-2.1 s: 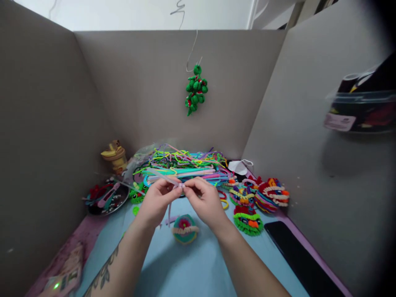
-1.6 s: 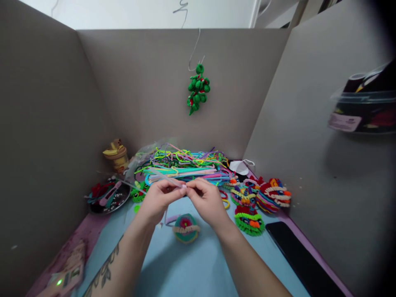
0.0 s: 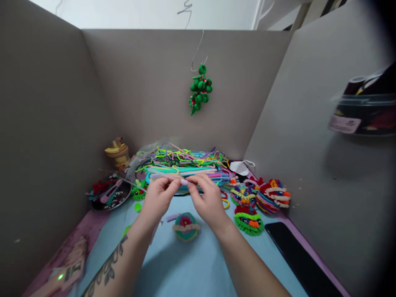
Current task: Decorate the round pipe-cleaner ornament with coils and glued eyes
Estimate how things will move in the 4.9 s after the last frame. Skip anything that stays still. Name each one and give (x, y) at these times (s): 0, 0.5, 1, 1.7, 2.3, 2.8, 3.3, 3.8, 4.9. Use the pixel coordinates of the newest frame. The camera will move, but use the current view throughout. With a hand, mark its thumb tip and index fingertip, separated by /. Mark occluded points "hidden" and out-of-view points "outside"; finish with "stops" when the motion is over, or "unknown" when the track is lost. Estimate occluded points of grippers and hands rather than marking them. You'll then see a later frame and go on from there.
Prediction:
right hand: (190, 183)/(185, 182) (191, 181)/(188, 185) (192, 183)/(187, 184) (187, 184)/(183, 188) (192, 181)/(190, 184) (186, 185)/(187, 176) (192, 180)/(190, 187) (195, 180)/(193, 182) (188, 184)/(186, 184)

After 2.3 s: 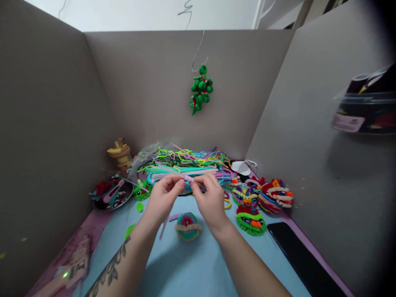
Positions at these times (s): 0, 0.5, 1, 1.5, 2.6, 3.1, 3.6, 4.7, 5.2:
right hand: (193, 181)/(192, 184) (188, 185)/(189, 176) (194, 180)/(191, 187) (196, 179)/(195, 182) (190, 183)/(187, 183) (194, 181)/(192, 184) (193, 183)/(193, 186) (193, 181)/(193, 187) (191, 184)/(189, 181)

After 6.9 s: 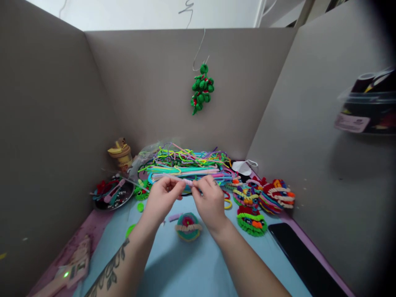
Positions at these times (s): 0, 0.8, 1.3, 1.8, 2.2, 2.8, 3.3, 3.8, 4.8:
right hand: (195, 184)/(191, 190) (193, 182)/(190, 187) (194, 183)/(192, 187) (191, 186)/(189, 186) (189, 184)/(185, 188) (194, 184)/(191, 188) (186, 187)/(185, 181) (192, 182)/(189, 188) (194, 183)/(192, 188)

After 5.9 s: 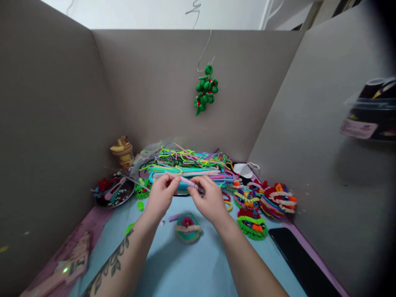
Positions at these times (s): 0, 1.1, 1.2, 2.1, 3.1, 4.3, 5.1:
pale lilac pipe cleaner: (188, 182) (185, 180) (183, 179) (177, 177) (199, 180) (191, 183) (191, 185)
short purple pipe-cleaner coil: (174, 218) (174, 218) (174, 218) (174, 218) (178, 203) (184, 185) (186, 185)
left hand: (181, 177)/(179, 185) (179, 175)/(177, 180) (178, 173)/(178, 175) (184, 182)/(183, 183) (179, 205)/(180, 204) (189, 184)/(187, 182) (189, 184)/(189, 185)
right hand: (191, 187)/(189, 183) (199, 186)/(196, 188) (198, 186)/(195, 188) (203, 190)/(201, 185) (199, 180)/(194, 177) (196, 185)/(193, 186) (195, 186)/(195, 187)

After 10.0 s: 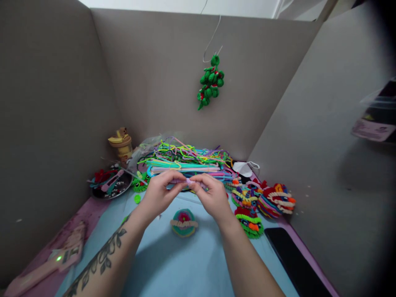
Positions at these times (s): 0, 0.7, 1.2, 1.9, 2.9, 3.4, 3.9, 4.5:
left hand: (186, 183)/(186, 183) (185, 184)/(186, 181) (185, 184)/(186, 184) (185, 183)/(185, 180) (184, 180)/(183, 175) (188, 180)/(186, 176) (189, 182)/(187, 180) (189, 183)/(188, 180)
right hand: (191, 182)/(188, 183) (188, 185)/(188, 183) (189, 185)/(184, 185) (190, 186)/(180, 185) (195, 181)/(190, 178) (194, 181)/(189, 181) (192, 183)/(189, 182) (192, 183)/(190, 185)

